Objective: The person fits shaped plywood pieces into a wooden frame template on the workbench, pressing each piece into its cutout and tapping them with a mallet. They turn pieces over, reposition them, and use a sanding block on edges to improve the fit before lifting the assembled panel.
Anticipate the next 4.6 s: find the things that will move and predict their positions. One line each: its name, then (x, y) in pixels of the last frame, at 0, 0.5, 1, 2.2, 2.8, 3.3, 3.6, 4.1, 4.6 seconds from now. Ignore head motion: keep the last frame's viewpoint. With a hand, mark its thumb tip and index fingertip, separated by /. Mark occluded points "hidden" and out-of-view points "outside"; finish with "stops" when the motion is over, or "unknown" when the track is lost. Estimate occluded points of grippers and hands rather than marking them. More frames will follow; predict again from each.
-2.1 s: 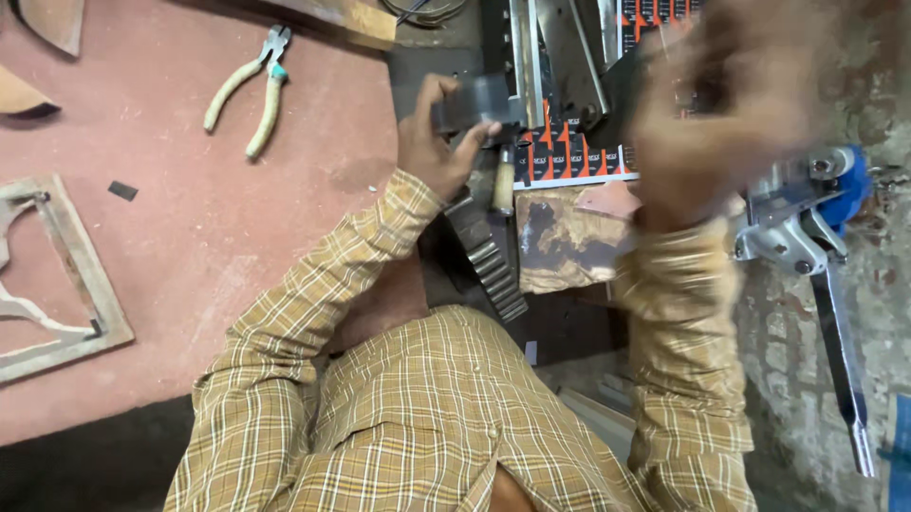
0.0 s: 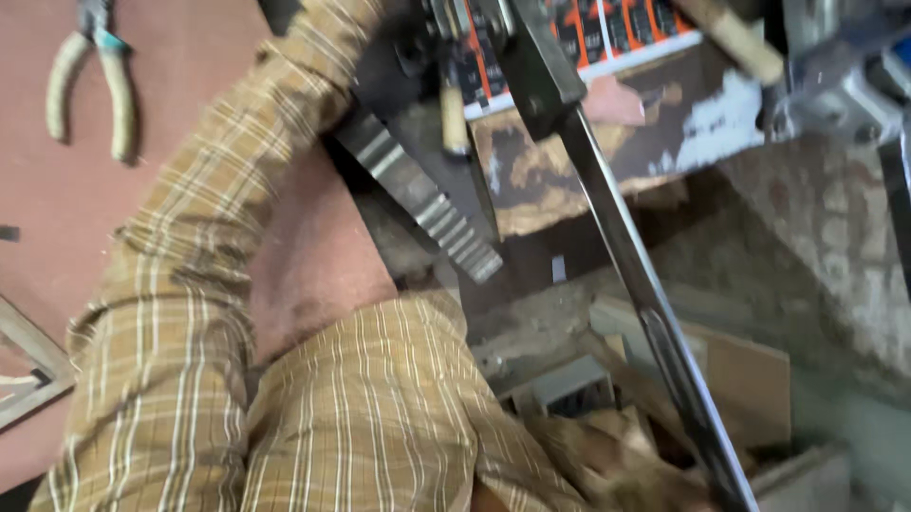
curved dark steel strip: hidden outside (305, 275) (398, 133) (376, 196) (436, 185) (435, 188) (364, 234) (305, 249)
wooden-handled hammer: (729, 31) (729, 31) outside (483, 157) (509, 176) (494, 170) (466, 165) (714, 285) (552, 184)
long steel shear lever: (641, 284) (730, 251) outside stops
right hand: (624, 443)/(620, 397) (708, 187)/(738, 119) outside (508, 174)/(489, 131) (515, 197)/(530, 174) (511, 188)/(518, 160) (500, 185)/(493, 139) (549, 189)/(564, 196) (448, 175)/(472, 156)

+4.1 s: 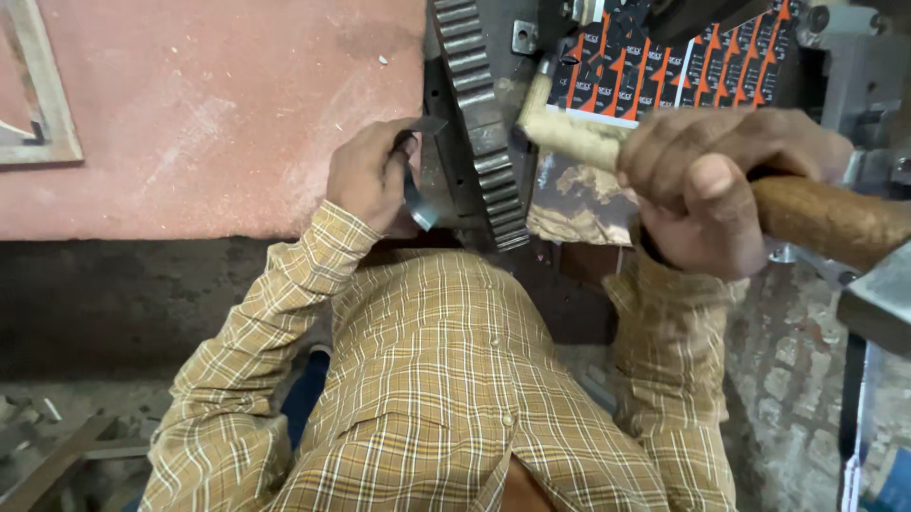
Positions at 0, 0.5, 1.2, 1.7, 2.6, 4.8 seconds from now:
curved dark steel strip: (410, 171) (359, 150) (529, 197) (532, 199) (507, 213) (516, 216)
wooden-handled hammer: (797, 213) (624, 165) (571, 295) (551, 287) (740, 204) (722, 237)
scalloped plywood piece: (651, 154) (651, 154) (651, 154) (651, 154) (651, 154) (516, 249)
left hand: (401, 149)/(416, 121) (343, 209)/(364, 177) (507, 194)/(517, 151) (507, 192)/(526, 152) (521, 235)/(512, 201) (511, 275)/(490, 217)
right hand: (648, 138)/(658, 149) (526, 136)/(552, 131) (565, 311)/(556, 305) (544, 310)/(538, 316) (710, 225)/(736, 213) outside

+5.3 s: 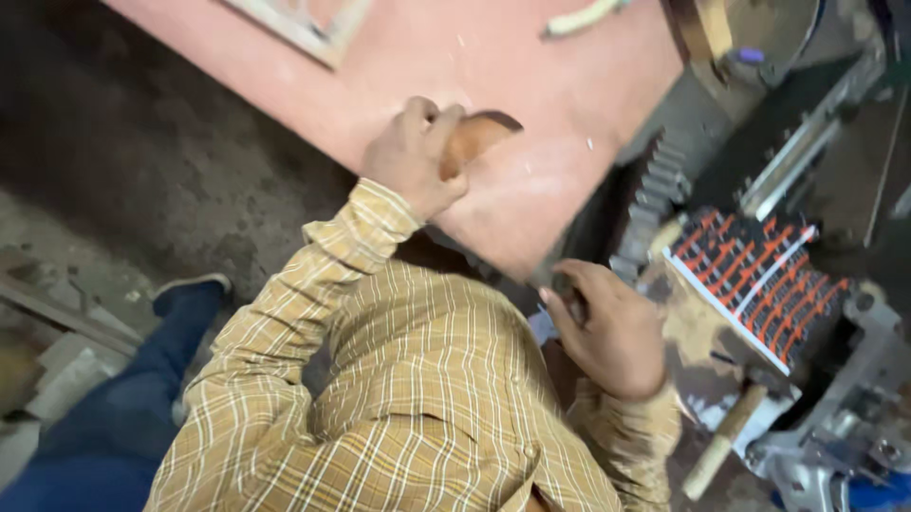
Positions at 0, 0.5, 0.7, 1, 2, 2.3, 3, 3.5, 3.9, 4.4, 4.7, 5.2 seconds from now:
curved dark steel strip: (491, 117) (452, 88) (452, 88) (452, 88) (451, 93) (509, 110) outside outside outside outside outside outside
scalloped plywood piece: (477, 139) (457, 119) (457, 119) (457, 119) (452, 130) (456, 142) hidden hidden hidden hidden hidden (461, 145)
wooden frame template with cutouts: (302, 20) outside outside outside outside outside outside outside stops
left hand: (458, 175)/(458, 111) (397, 109)/(388, 48) (375, 82)/(349, 15) (365, 71)/(349, 21) (237, 32)/outside (179, 22)/outside (238, 28)/outside outside outside outside outside outside
right hand: (548, 295)/(561, 271) (483, 216)/(496, 191) (481, 201)/(489, 172) (486, 164)/(493, 132) (459, 158)/(490, 140) (511, 163)/(516, 158) (389, 48)/(388, 38) (358, 3)/outside (356, 17)/outside (348, 7)/outside (345, 10)/outside (455, 153)/(492, 129)

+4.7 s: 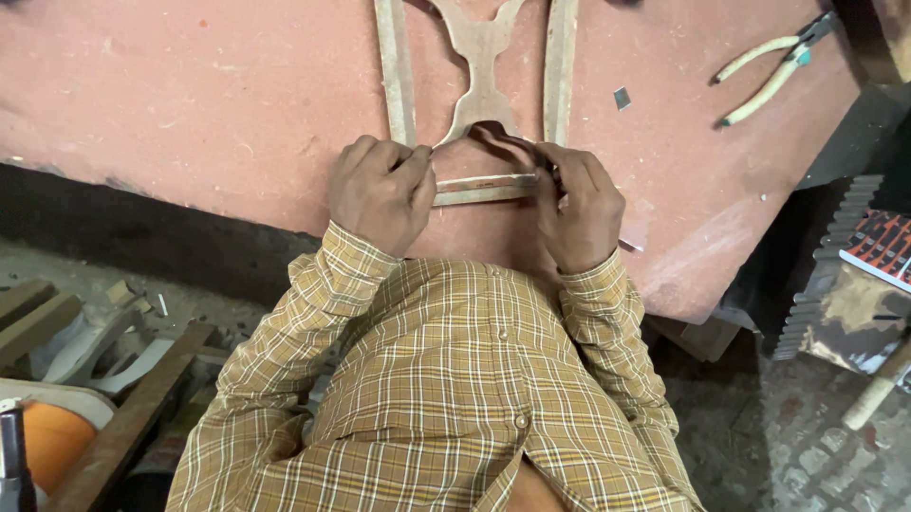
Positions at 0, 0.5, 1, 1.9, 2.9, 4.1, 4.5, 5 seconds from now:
curved dark steel strip: (487, 128) (286, 45) stops
scalloped plywood piece: hidden (622, 210) (476, 153) (480, 160) (477, 162) (490, 172) (492, 169) (495, 161)
wooden frame template with cutouts: (481, 71) (481, 71) (481, 71) (474, 76) (476, 75) (487, 52) (490, 48) (477, 47)
left hand: (426, 167)/(427, 151) (260, 112)/(246, 85) (454, 192)/(443, 135) (442, 193)/(438, 143) (440, 196)/(431, 149) (427, 191)/(431, 179) (433, 192)/(434, 173) (445, 196)/(443, 164)
right hand: (540, 169)/(543, 142) (630, 231)/(664, 203) (508, 177)/(513, 130) (567, 225)/(600, 183) (559, 226)/(598, 184) (567, 231)/(608, 193) (572, 230)/(611, 192) (518, 195)/(544, 142)

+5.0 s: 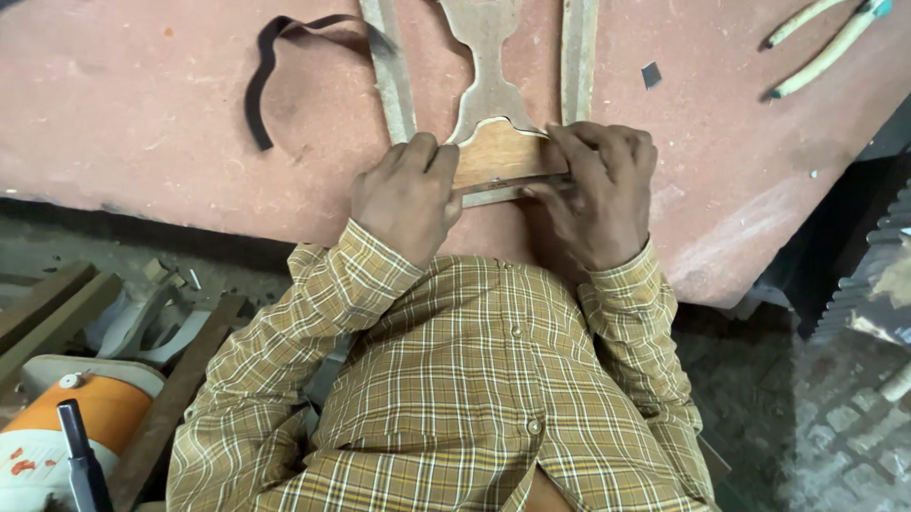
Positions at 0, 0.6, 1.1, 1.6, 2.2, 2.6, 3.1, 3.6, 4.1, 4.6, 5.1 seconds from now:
curved dark steel strip: (270, 33) (271, 32) (500, 99) (491, 94) (489, 100) (493, 92) (496, 104) (517, 75) (500, 60) (505, 55) (508, 59)
scalloped plywood piece: (504, 154) (497, 143) (694, 112) (601, 134) (626, 100) (626, 100) (637, 108) (504, 140) (513, 90) stops
left hand: (451, 195)/(446, 162) (249, 74)/(248, 54) (444, 131)/(454, 126) (438, 130)/(441, 121) (428, 128)/(426, 121) (430, 132)/(436, 122) (428, 138)/(430, 130) (442, 102)/(450, 86) (436, 112)/(459, 82) (464, 126)/(463, 89) (462, 136)/(464, 97)
right hand: (532, 189)/(559, 131) (534, 157)/(552, 114) (669, 164)/(714, 123) (611, 162)/(654, 128) (575, 151)/(600, 126) (551, 131)/(559, 115) (625, 154)/(685, 108) (572, 158)/(567, 106) (572, 108)/(566, 63) (569, 114)/(568, 59) (579, 114)/(572, 65)

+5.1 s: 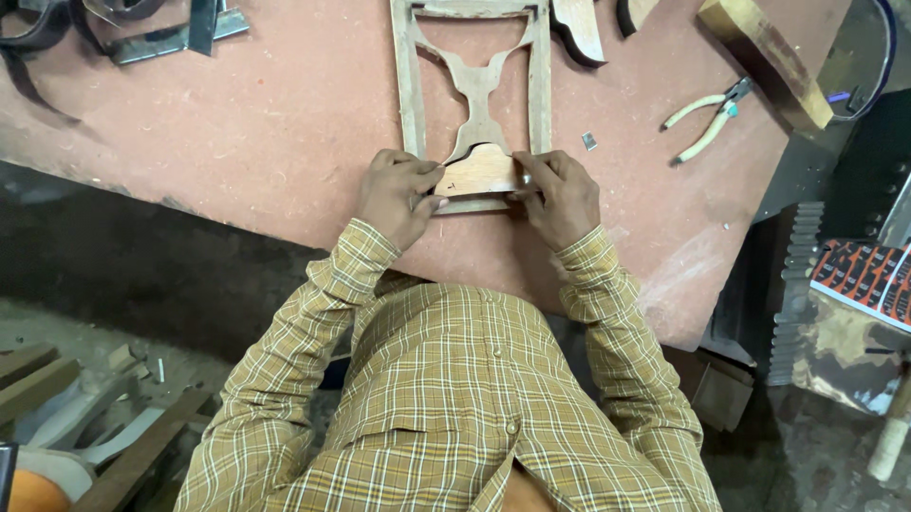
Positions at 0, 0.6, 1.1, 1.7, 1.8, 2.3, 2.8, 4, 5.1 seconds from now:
wooden frame template with cutouts: (477, 100) (477, 100) (477, 100) (477, 100) (477, 100) (477, 100) (457, 104) (478, 96) (474, 97)
long wooden block mallet: (766, 64) (766, 64) (766, 64) (762, 55) (762, 40) (802, 163) (600, 176) (652, 171) hidden
left hand: (441, 202)/(443, 173) (437, 200)/(441, 171) (451, 198)/(444, 156) (457, 183)/(453, 156) (458, 181)/(453, 153) (463, 183)/(444, 143) (428, 219)/(428, 205) (431, 211)/(430, 212) (432, 214)/(431, 213)
right hand: (528, 189)/(519, 152) (516, 187)/(520, 150) (494, 196)/(488, 172) (717, 36)/outside (732, 44)/outside (895, 119)/(851, 101) (543, 149)/(536, 142) (602, 145)/(621, 135) (567, 56)/(599, 14)

